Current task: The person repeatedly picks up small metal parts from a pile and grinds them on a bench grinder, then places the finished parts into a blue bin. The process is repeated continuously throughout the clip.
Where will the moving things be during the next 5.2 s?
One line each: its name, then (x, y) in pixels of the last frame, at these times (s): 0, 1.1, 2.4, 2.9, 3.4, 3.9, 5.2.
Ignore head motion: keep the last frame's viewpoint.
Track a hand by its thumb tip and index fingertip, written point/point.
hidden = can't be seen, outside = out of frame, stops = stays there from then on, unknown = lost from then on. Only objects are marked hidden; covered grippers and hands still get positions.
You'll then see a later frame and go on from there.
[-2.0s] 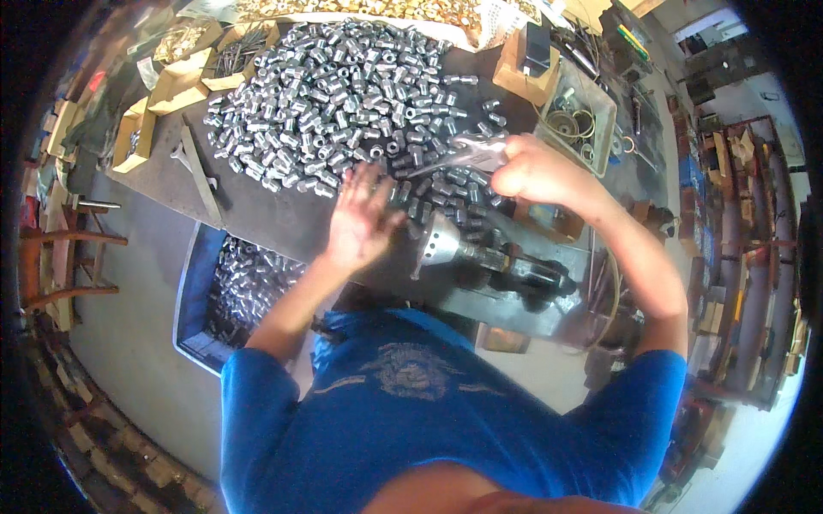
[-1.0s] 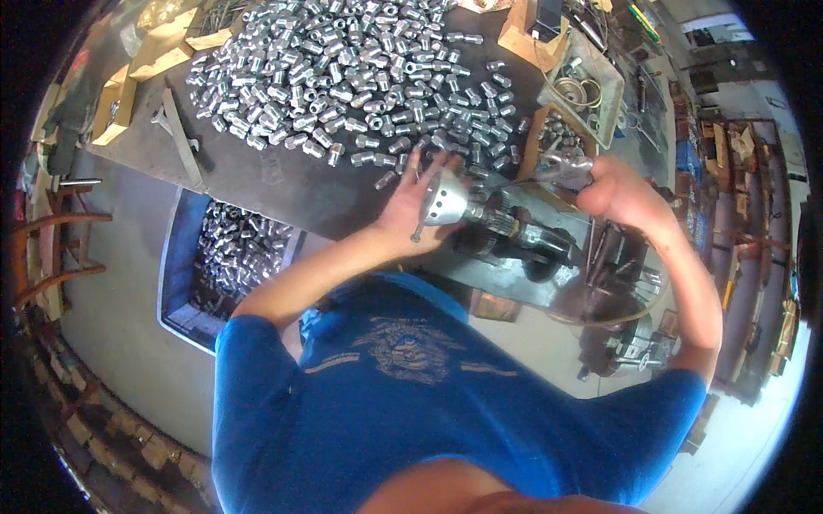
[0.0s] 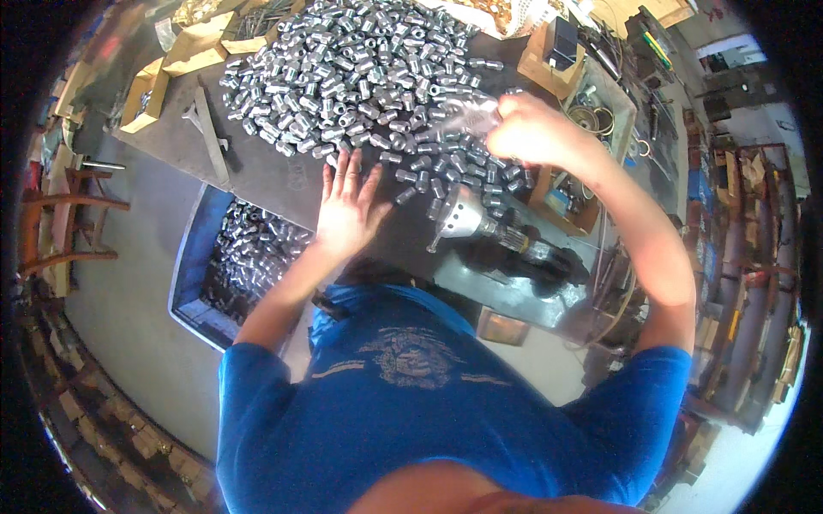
silver air blow gun: (473, 120) (484, 129) (553, 104) (455, 107) (587, 187) (503, 157) (491, 165)
left hand: (384, 202)/(377, 165) (404, 184)/(395, 151) (387, 161)/(382, 155) (377, 158)/(375, 144) (425, 191)/(417, 155) (421, 190)/(419, 162) (418, 173)/(414, 157)
right hand: (491, 141)/(507, 142) (515, 160)/(523, 157) (572, 134)/(576, 136) (480, 136)/(494, 138) (602, 216)/(582, 199) (526, 187)/(520, 184) (532, 206)/(551, 206)

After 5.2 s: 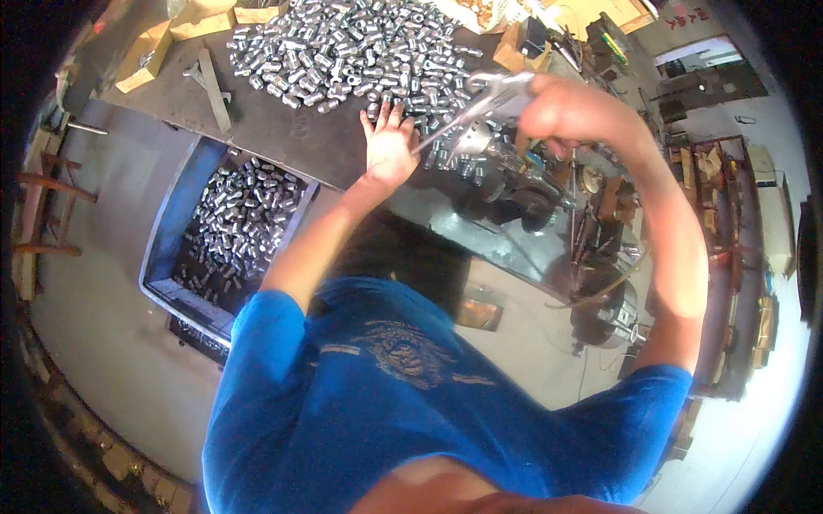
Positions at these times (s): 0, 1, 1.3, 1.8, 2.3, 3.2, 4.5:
silver air blow gun: (502, 96) (544, 85) (570, 124) (486, 80) (530, 106) (463, 275) (395, 252)
small silver metal fitting: hidden hidden hidden hidden hidden (400, 153) (442, 132)
left hand: (412, 137)/(408, 123) (413, 129)/(408, 112) (413, 130)/(408, 114) (409, 131)/(405, 113) (414, 127)/(409, 110) (391, 160)/(386, 145) (434, 134)/(438, 132)
right hand: (536, 124)/(548, 131) (551, 108)/(555, 110) (578, 145)/(578, 146) (502, 105)/(511, 107) (544, 132)/(543, 131) (456, 298)/(451, 265) (410, 287)/(405, 267)

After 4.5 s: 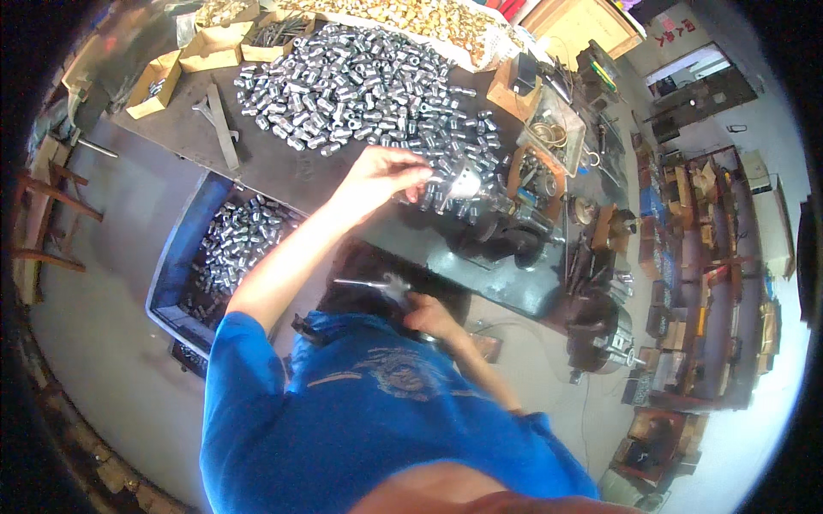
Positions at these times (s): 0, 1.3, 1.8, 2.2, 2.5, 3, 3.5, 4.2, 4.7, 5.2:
metal crank handle of the bench machine: (568, 257) (564, 273) (578, 255) (564, 231) (558, 241) (574, 232) (559, 260) (562, 273) (559, 251) (558, 263)
small silver metal fitting: (435, 176) (449, 170) (448, 172) (453, 173) (453, 173) (451, 170) (450, 170) (206, 267) hidden hidden
small silver metal fitting: hidden hidden hidden hidden hidden hidden hidden hidden (399, 194) (445, 172)
left hand: (427, 179)/(431, 176) (449, 164)/(445, 178) (447, 164)/(433, 181) (452, 167)/(437, 183) (454, 167)/(438, 182) (455, 161)/(437, 182) (451, 161)/(444, 182) (225, 265)/(216, 262) (391, 209)/(398, 190) (437, 172)/(441, 168)
right hand: (409, 321)/(403, 303) (576, 276)/(571, 274) (602, 251)/(595, 251) (569, 219)/(560, 216) (558, 225)/(550, 221) (594, 224)/(588, 219) (559, 255)/(552, 255) (579, 277)/(568, 277) (552, 255)/(546, 253) (556, 261)/(550, 261)

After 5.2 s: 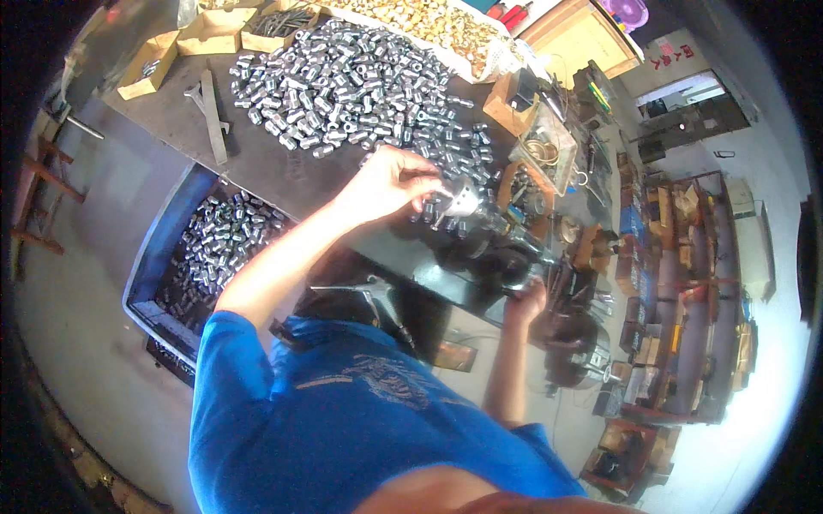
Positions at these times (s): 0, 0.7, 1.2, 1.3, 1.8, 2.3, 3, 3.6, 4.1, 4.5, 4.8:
metal crank handle of the bench machine: (543, 280) (544, 277) (556, 278) (559, 267) (542, 264) (562, 265) (559, 261) (546, 264) (543, 274) (545, 279) (547, 290)
small silver metal fitting: (441, 185) (445, 183) (442, 188) (442, 188) (441, 189) (444, 183) (327, 187) hidden hidden hidden hidden
small silver metal fitting: hidden hidden hidden hidden hidden hidden hidden (384, 192) (405, 192) (446, 186) (443, 187)
left hand: (433, 184)/(438, 180) (442, 181)/(437, 191) (435, 193)/(447, 183) (435, 194)/(446, 184) (438, 192)/(447, 185) (445, 173)/(431, 191) (321, 168)/(317, 199) (362, 210)/(358, 191) (401, 193)/(403, 187) (437, 188)/(445, 182) (443, 180)/(439, 194)
right hand: (540, 277)/(533, 277) (539, 278)/(532, 278) (578, 280)/(569, 278) (587, 262)/(578, 256) (537, 255)/(529, 254) (582, 260)/(579, 255) (582, 256)/(578, 252) (538, 259)/(531, 257) (536, 271)/(530, 270) (539, 276)/(532, 276) (553, 293)/(547, 292)

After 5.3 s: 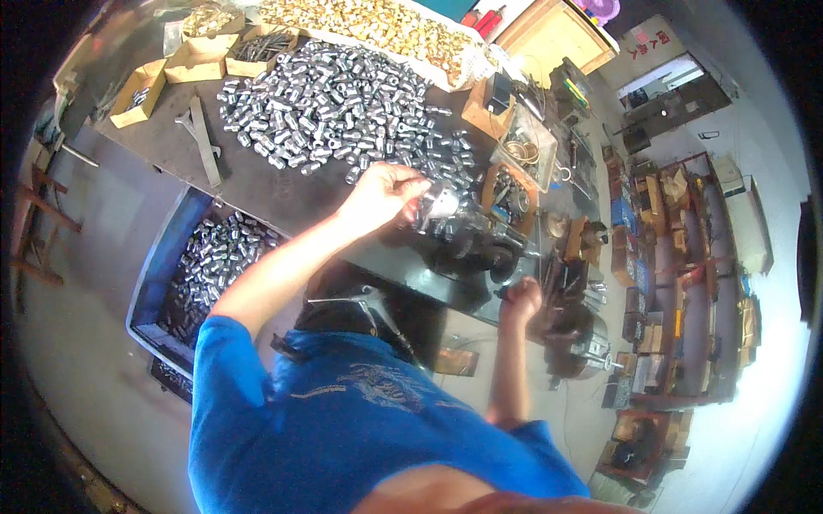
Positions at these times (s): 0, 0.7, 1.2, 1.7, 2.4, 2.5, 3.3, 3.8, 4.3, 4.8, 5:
metal crank handle of the bench machine: (534, 278) (541, 242) (531, 265) (532, 276) (536, 283) (532, 268) (534, 261) (532, 270) (530, 281) (533, 272) (535, 283)
small silver metal fitting: hidden hidden hidden hidden hidden hidden (338, 181) (379, 196) (421, 194) stops
left hand: (424, 186)/(426, 196) (423, 201)/(433, 192) (421, 199)/(427, 197) (423, 193)/(412, 209) (418, 180)/(406, 204) (416, 180)/(405, 202) (331, 194)/(333, 181) (372, 194)/(374, 185) (419, 192)/(421, 194) (419, 186)/(415, 201) (420, 196)/(426, 194)
right hand: (530, 279)/(526, 279) (547, 232)/(540, 229) (524, 266)/(519, 267) (527, 275)/(519, 276) (542, 286)/(535, 288) (527, 262)/(521, 263) (525, 260)/(519, 259) (522, 269)/(518, 268) (529, 281)/(522, 282) (525, 271)/(519, 270) (538, 284)/(531, 286)

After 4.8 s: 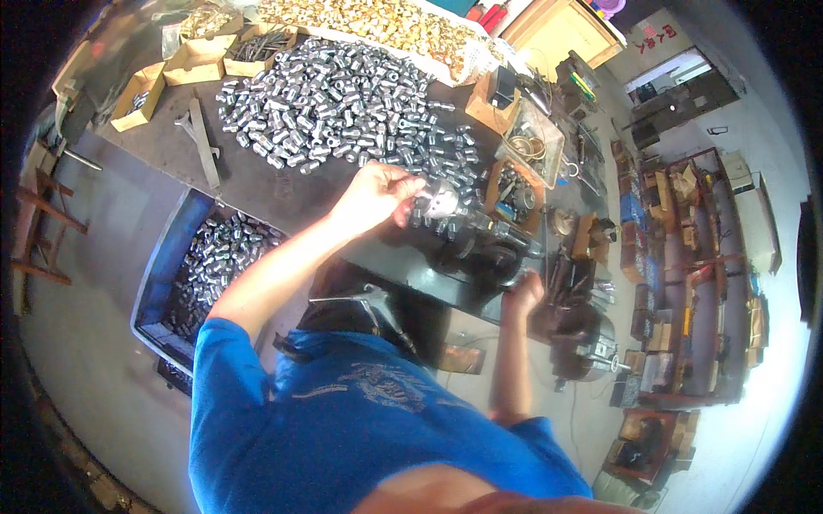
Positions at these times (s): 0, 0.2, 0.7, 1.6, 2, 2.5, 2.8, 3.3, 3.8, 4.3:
metal crank handle of the bench machine: (540, 271) (541, 282) (544, 243) (543, 282) (548, 239) (540, 265) (540, 260) (538, 265) (538, 277) (550, 240)
small silver metal fitting: (423, 191) (423, 190) (425, 195) (419, 187) (364, 181) hidden hidden hidden hidden hidden
small silver metal fitting: hidden hidden hidden hidden hidden hidden (363, 171) (360, 180) (427, 190) (422, 193)
left hand: (420, 184)/(416, 200) (420, 194)/(428, 192) (417, 198)/(429, 189) (420, 178)/(408, 200) (353, 165)/(344, 194) (276, 220)/(275, 217) (356, 182)/(363, 170) (366, 185)/(365, 178) (420, 196)/(429, 186) (424, 185)/(422, 195)
right hand: (531, 270)/(526, 269) (544, 283)/(537, 285) (554, 229)/(545, 227) (550, 285)/(543, 285) (559, 231)/(552, 230) (532, 267)/(526, 268) (530, 256)/(523, 256) (528, 263)/(523, 261) (537, 277)/(529, 279) (571, 230)/(563, 228)

